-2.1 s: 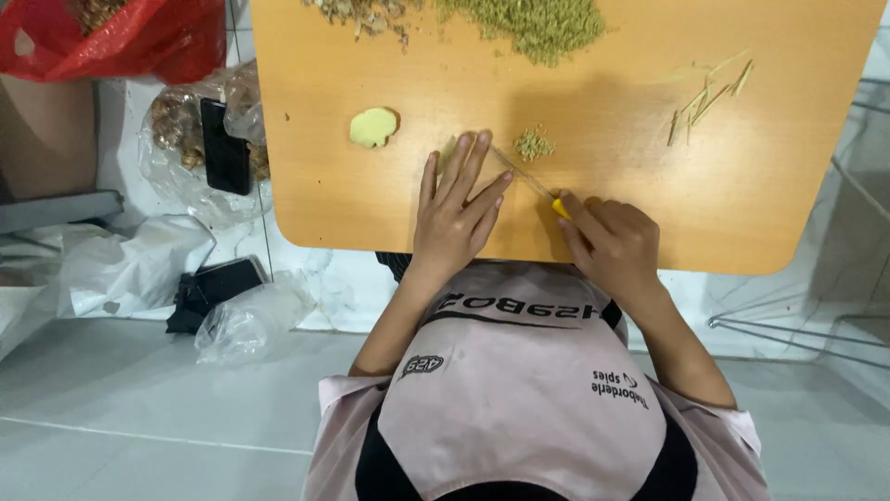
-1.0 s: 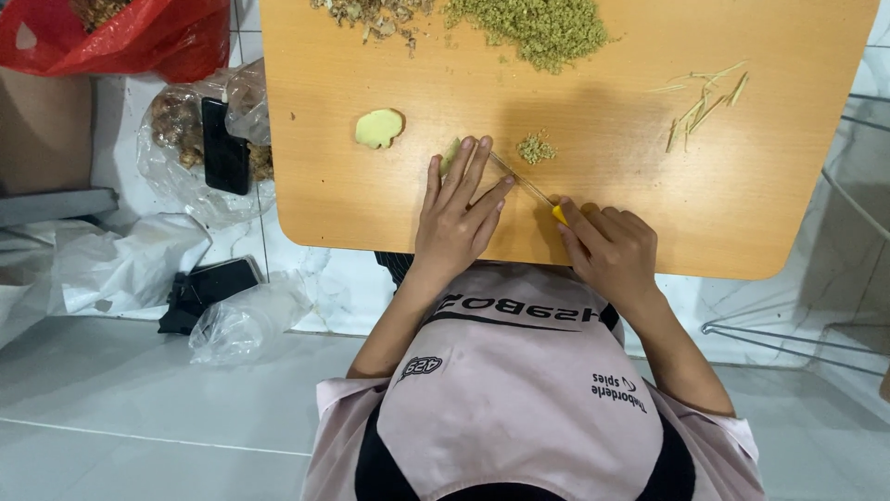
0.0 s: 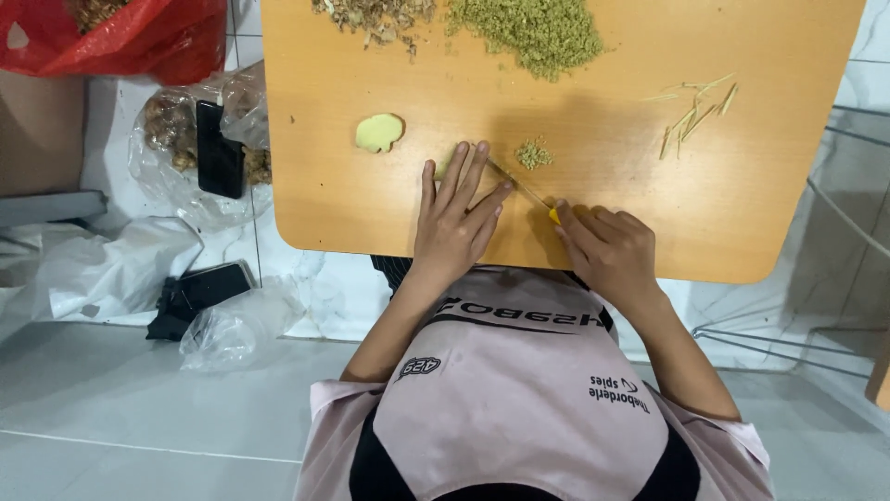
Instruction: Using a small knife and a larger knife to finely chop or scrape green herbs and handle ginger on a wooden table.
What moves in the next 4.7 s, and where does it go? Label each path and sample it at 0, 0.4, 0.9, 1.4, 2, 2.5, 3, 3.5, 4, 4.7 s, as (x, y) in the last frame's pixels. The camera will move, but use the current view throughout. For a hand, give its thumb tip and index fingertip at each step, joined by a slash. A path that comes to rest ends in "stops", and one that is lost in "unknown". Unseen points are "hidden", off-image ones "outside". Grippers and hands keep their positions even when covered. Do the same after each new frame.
small yellow-handled knife: (535, 196) (534, 181) (529, 193) (529, 181) (525, 186) (537, 191) (536, 196) (535, 195) (537, 189) (554, 194)
left hand: (500, 199)/(513, 184) (500, 199)/(512, 185) (500, 200)/(512, 184) (497, 197)/(509, 182) (499, 198)/(511, 183) (500, 198)/(514, 182) (502, 200)/(515, 181) (502, 197)/(514, 182) (500, 194)/(512, 180) (493, 195)/(507, 158)
right hand: (561, 222)/(557, 206) (553, 201)/(555, 187) (550, 215)/(549, 202) (548, 203)/(547, 189) (549, 206)/(544, 189) (557, 209)/(556, 197) (559, 218)/(554, 199) (557, 214)/(553, 198) (562, 207)/(557, 190) (576, 220)/(579, 201)

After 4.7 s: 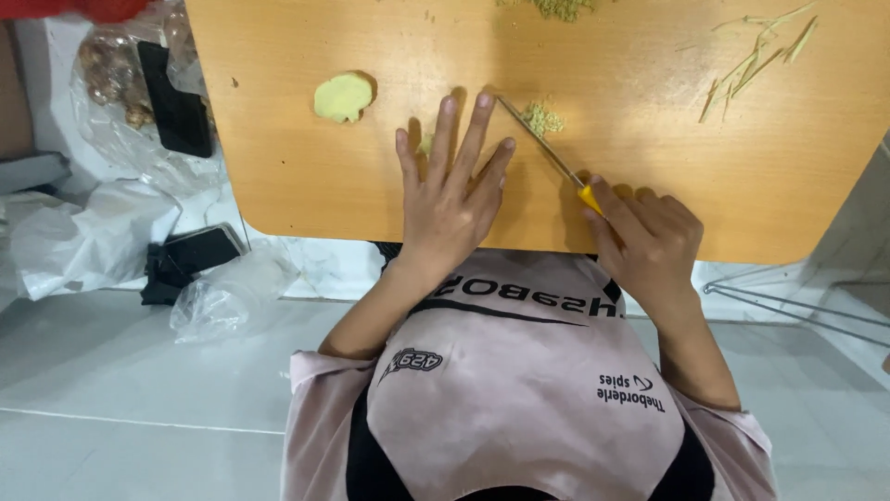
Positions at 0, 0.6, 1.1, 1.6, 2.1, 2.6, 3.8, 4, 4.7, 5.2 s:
small yellow-handled knife: (567, 171) (586, 155) (593, 154) (597, 148) (577, 170) (564, 172) (539, 165) (541, 163) (550, 171) (550, 172)
thin ginger strip: hidden hidden hidden hidden (541, 136) (507, 148) (508, 149) (512, 150) (512, 153) (519, 151)
left hand: (496, 170)/(512, 129) (528, 123)/(543, 108) (758, 34)/(758, 41) (759, 51)/(759, 57) (523, 164)/(535, 159) (497, 161)/(501, 164) (491, 158)/(511, 146) (498, 165)/(516, 147) (502, 171)/(511, 156) (507, 180)/(518, 148)
right hand: (592, 202)/(597, 181) (597, 197)/(613, 170) (604, 187)/(617, 166) (609, 185)/(623, 163) (595, 201)/(600, 183) (578, 203)/(585, 185) (559, 184)/(559, 171) (562, 179)/(561, 164) (575, 190)/(570, 176) (574, 197)/(574, 175)

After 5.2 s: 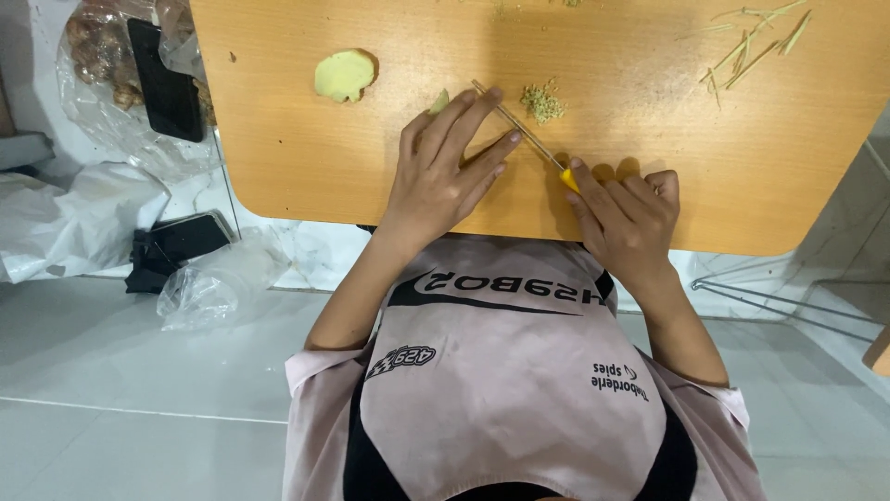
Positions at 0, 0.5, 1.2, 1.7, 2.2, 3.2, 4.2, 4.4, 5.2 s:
small yellow-handled knife: (549, 156) (547, 156) (543, 153) (558, 160) (552, 158) (547, 147) (545, 148) (545, 150) (534, 140)
left hand: (504, 164)/(517, 130) (503, 160)/(517, 129) (503, 159)/(526, 125) (508, 127)/(517, 125) (505, 130)/(511, 125) (510, 149)/(516, 129) stops
right hand: (572, 183)/(574, 159) (571, 180)/(571, 158) (570, 176)/(565, 159) (576, 189)/(577, 164) (570, 189)/(573, 167) (566, 175)/(565, 155) (562, 179)/(562, 157) (561, 181)/(561, 159) (548, 173)/(549, 149)

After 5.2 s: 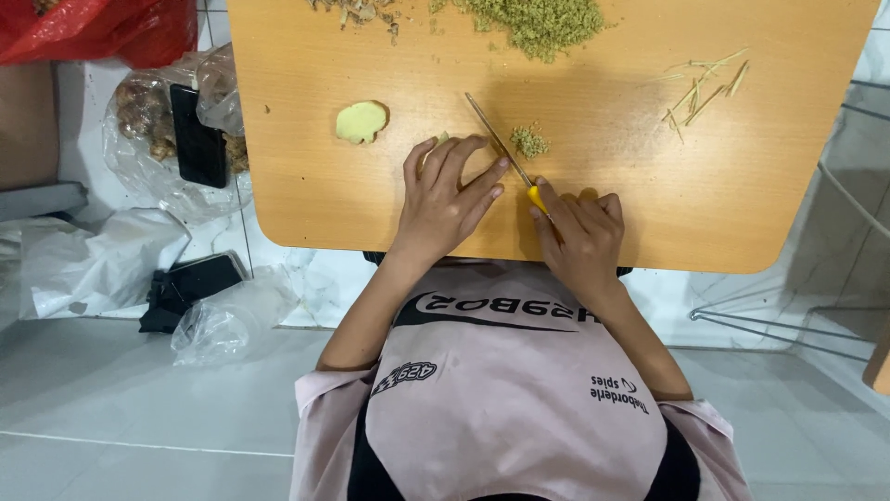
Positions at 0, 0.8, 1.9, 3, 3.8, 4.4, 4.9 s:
small yellow-handled knife: (521, 173) (512, 162) (531, 179) (527, 174) (524, 166) (546, 190) (542, 169)
right hand: (535, 201)/(535, 180) (529, 186)/(527, 165) (546, 206)/(548, 187) (551, 199)/(549, 177) (547, 187)/(545, 169) (570, 214)/(569, 197) (558, 198)/(559, 178)

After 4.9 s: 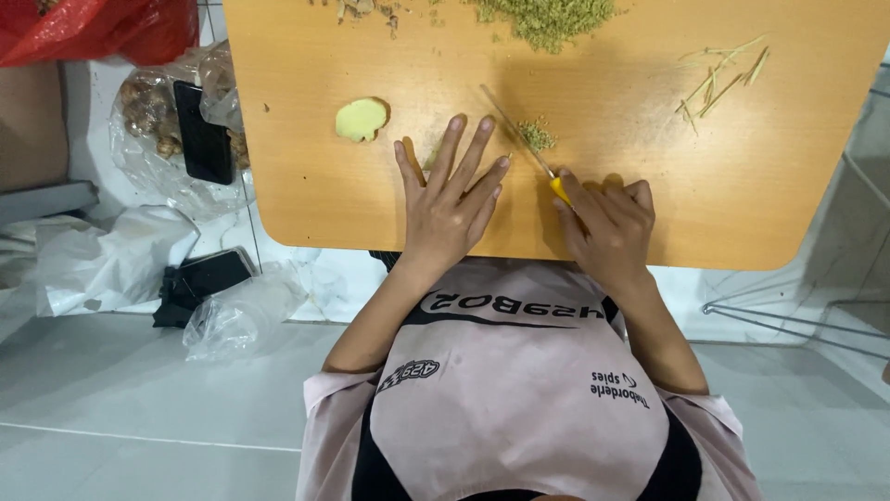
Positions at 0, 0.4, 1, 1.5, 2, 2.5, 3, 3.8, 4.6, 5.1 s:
small yellow-handled knife: (542, 163) (531, 170) (529, 168) (547, 174) (549, 179) (557, 177) (539, 180) (535, 172) (540, 166) (539, 183)
left hand: (499, 177)/(509, 161) (499, 173)/(508, 157) (497, 168)/(506, 156) (499, 158)/(498, 175) (502, 149)/(495, 146) (495, 153)/(498, 163) (495, 161)/(498, 161) (495, 160)/(496, 136) (490, 167)/(504, 143) (495, 179)/(505, 151)
right hand: (559, 192)/(559, 172) (554, 193)/(551, 176) (551, 190)/(546, 172) (563, 201)/(567, 182) (559, 206)/(566, 186) (566, 208)/(573, 186) (549, 207)/(556, 188) (544, 192)/(549, 176) (553, 183)/(551, 167) (553, 205)/(555, 187)

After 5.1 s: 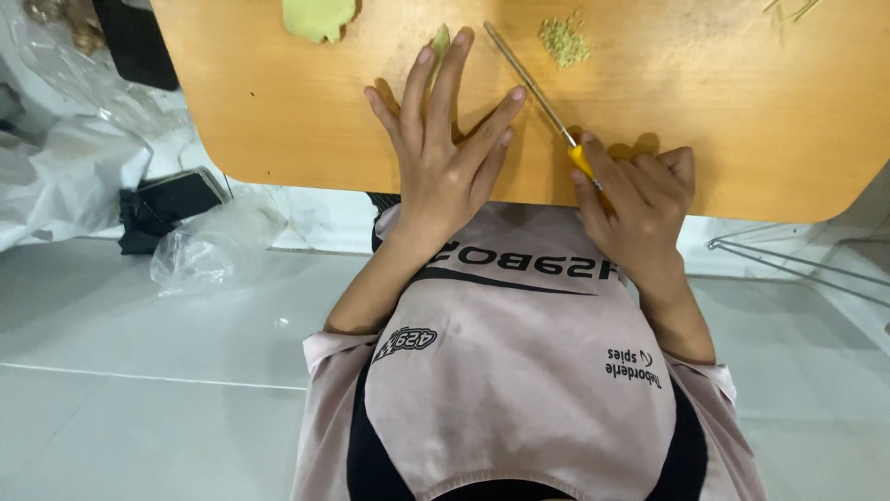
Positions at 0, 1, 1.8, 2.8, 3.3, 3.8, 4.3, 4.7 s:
small yellow-handled knife: (563, 129) (552, 116) (561, 128) (557, 120) (550, 125) (561, 122) (550, 126) (546, 127)
left hand: (506, 122)/(523, 86) (513, 128)/(520, 87) (428, 238)/(423, 237) (502, 209)/(496, 184) (525, 131)/(521, 92) (523, 131)/(523, 99) (527, 134)/(524, 89) (523, 140)/(521, 97)
right hand: (577, 158)/(583, 136) (578, 147)/(578, 122) (585, 159)/(584, 139) (579, 156)/(576, 135) (562, 158)/(565, 131) (574, 160)/(577, 134) (564, 163)/(566, 137) (560, 163)/(562, 140)

